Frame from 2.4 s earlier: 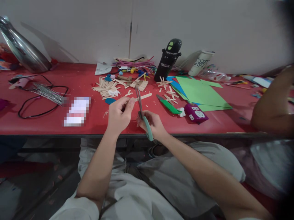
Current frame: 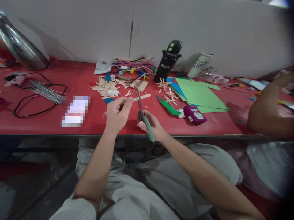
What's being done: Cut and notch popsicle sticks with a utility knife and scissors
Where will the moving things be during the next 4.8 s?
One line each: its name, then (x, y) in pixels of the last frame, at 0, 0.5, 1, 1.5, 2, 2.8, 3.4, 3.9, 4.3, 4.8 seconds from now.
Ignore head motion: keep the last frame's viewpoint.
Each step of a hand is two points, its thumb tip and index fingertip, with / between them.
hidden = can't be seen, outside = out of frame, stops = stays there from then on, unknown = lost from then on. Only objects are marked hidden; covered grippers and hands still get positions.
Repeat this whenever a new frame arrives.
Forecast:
right hand: (138, 123)/(140, 120) (137, 124)/(139, 120) (137, 124)/(139, 120) (138, 124)/(139, 121) (133, 123)/(140, 121) (132, 122)/(139, 121) (132, 122)/(139, 121) (136, 121)/(140, 120) (133, 121)/(140, 121) (133, 121)/(139, 121)

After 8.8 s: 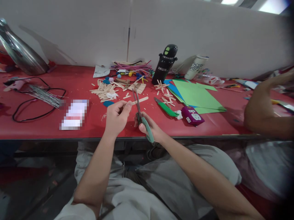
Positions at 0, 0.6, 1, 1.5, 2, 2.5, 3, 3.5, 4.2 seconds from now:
green-handled scissors: (142, 117) (142, 118) (143, 117) (143, 118) (139, 119) (149, 119) stops
wooden popsicle stick: (139, 101) (140, 101) (141, 101) (142, 100) (128, 93) (131, 94) (153, 100) (155, 105) (153, 106)
left hand: (132, 102)/(129, 114) (133, 103)/(130, 114) (135, 103)/(131, 115) (134, 102)/(130, 115) (121, 96)/(122, 107) (123, 98)/(126, 108) (145, 106)/(143, 115) (149, 108)/(144, 120) (146, 108)/(139, 119)
right hand: (139, 124)/(137, 122) (131, 128)/(138, 122) (133, 127)/(139, 122) (132, 127)/(138, 121) (133, 129)/(137, 122) (148, 112)/(150, 108) (149, 107)/(148, 110) (151, 109)/(149, 111) (149, 109)/(147, 110)

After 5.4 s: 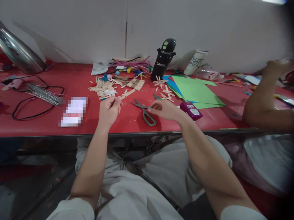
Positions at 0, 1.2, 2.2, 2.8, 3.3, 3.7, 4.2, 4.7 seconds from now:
green-handled scissors: (145, 112) (142, 109) (139, 114) (139, 113) (138, 114) stops
wooden popsicle stick: (128, 94) (121, 88) (132, 94) (133, 96) (134, 96) (134, 97) stops
left hand: (122, 98)/(122, 107) (116, 93)/(118, 103) (126, 97)/(124, 107) (126, 98)/(124, 108) (129, 98)/(124, 110) (129, 98)/(125, 109) (130, 98)/(125, 109) (129, 100)/(124, 110)
right hand: (147, 109)/(150, 109) (136, 116)/(145, 112) (132, 119)/(142, 116) (132, 119)/(141, 116) (131, 119)/(143, 117) (132, 119)/(142, 119) (132, 118)/(140, 119) (129, 121)/(140, 118)

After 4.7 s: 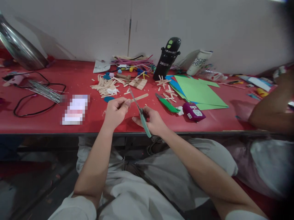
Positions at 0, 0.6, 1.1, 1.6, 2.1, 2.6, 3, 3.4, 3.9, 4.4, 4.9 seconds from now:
wooden popsicle stick: (138, 98) (139, 98) (138, 97) (131, 94) (125, 90) (124, 90) (124, 90) (124, 90) (123, 92) (123, 92) (124, 89)
left hand: (132, 99)/(127, 110) (133, 100)/(127, 110) (133, 99)/(128, 109) (127, 96)/(123, 107) (117, 94)/(118, 104) (116, 94)/(117, 105) (117, 94)/(117, 105) (116, 94)/(117, 105) (118, 96)/(115, 107) (118, 96)/(114, 107) (119, 93)/(118, 104)

